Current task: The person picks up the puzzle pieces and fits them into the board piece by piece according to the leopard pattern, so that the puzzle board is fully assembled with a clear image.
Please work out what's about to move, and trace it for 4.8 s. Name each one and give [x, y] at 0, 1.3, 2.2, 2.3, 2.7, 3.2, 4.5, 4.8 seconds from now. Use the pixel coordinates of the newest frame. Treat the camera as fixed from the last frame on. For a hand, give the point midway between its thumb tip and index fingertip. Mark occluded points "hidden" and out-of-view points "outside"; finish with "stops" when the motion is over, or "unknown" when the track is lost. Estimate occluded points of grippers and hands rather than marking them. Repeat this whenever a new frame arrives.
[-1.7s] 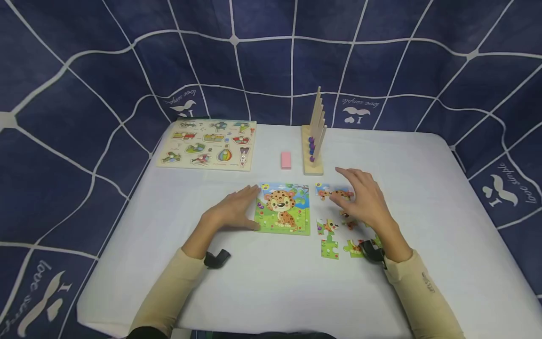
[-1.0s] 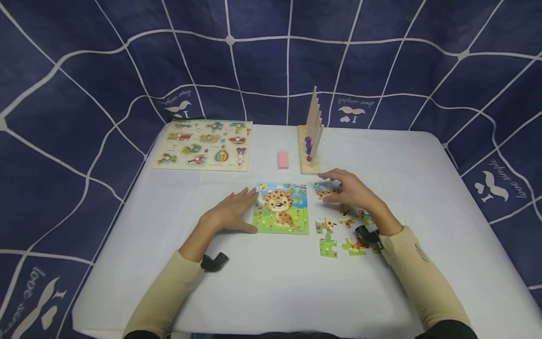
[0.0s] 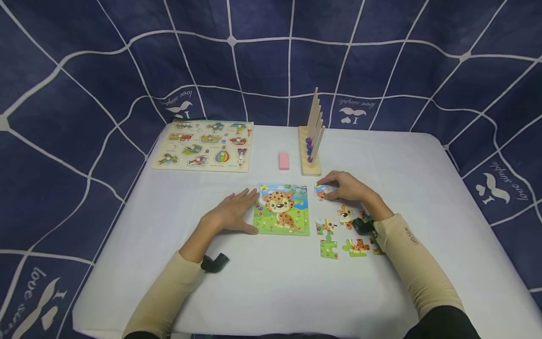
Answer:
blue sky corner puzzle piece with leopard ear: [324, 192] [269, 193] stops
right hand: [319, 192] [267, 197] [263, 196] [262, 195] [266, 191] [304, 192] [338, 196] [338, 195]

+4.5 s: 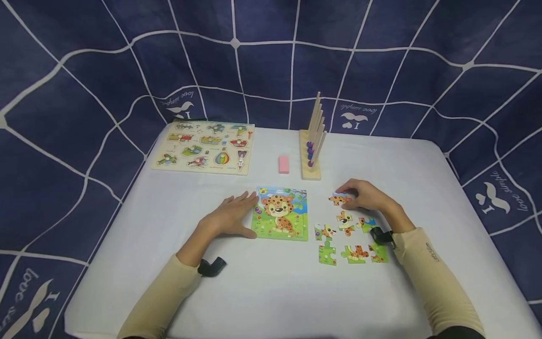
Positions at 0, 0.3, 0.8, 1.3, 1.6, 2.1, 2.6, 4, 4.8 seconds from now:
leopard forehead puzzle piece: [341, 200] [340, 199] [330, 198] [298, 199] [281, 198] stops
right hand: [338, 201] [338, 200] [328, 198] [298, 200] [282, 200] [277, 201] [273, 200] stops

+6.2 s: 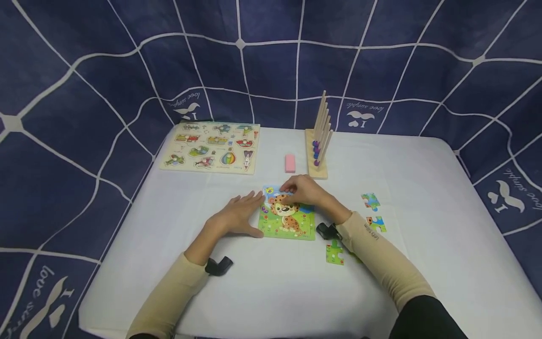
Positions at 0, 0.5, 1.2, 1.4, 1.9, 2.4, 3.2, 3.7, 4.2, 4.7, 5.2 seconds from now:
blue and green corner puzzle piece: [371, 201] [371, 201] [370, 200] [370, 200] [370, 199] [372, 202] [374, 202] [377, 197] [341, 193] [307, 196] [305, 197]
right hand: [278, 199] [297, 197] [348, 194] [354, 194] [368, 199] [372, 202] [377, 203] [379, 199] [342, 193] [306, 199] [302, 199]

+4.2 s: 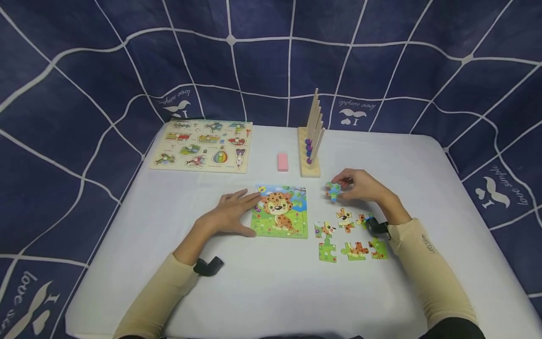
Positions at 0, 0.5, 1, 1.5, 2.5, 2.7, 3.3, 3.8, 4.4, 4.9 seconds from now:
blue and green corner puzzle piece: [334, 191] [300, 195] stops
right hand: [335, 191] [299, 198] [295, 197] [291, 198] [289, 199] [289, 199] [289, 200] [289, 199] [301, 198] [315, 213]

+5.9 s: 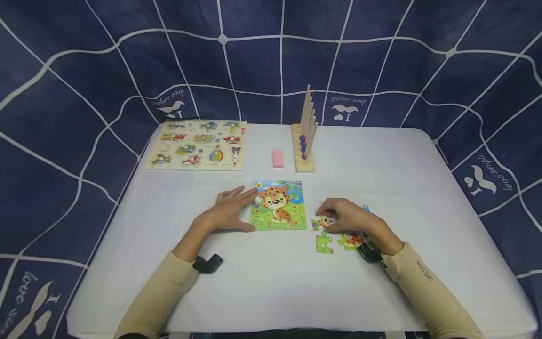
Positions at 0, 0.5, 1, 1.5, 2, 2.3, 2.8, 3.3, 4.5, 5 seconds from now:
leopard cheek and grass puzzle piece: [322, 222] [322, 221] [309, 208] [281, 203] [266, 202] stops
right hand: [319, 226] [322, 226] [307, 212] [278, 209] [261, 206] [259, 206] [257, 206] [256, 206] [261, 205] [272, 204]

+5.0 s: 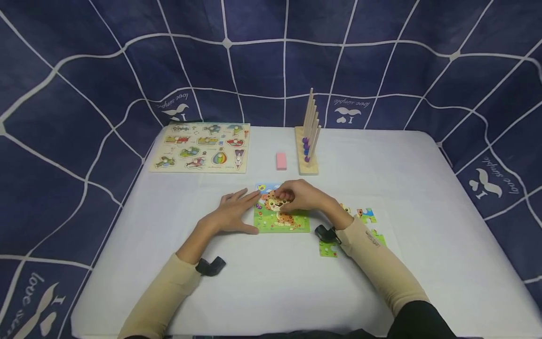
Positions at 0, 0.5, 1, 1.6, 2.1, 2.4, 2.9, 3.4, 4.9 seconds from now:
leopard face puzzle piece: [346, 210] [346, 210] [346, 210] [344, 215] [344, 214] [345, 215] [342, 213] [312, 207] [278, 204]
right hand: [275, 206] [304, 205] [332, 210] [341, 216] [342, 217] [344, 218] [343, 217] [314, 209] [274, 206]

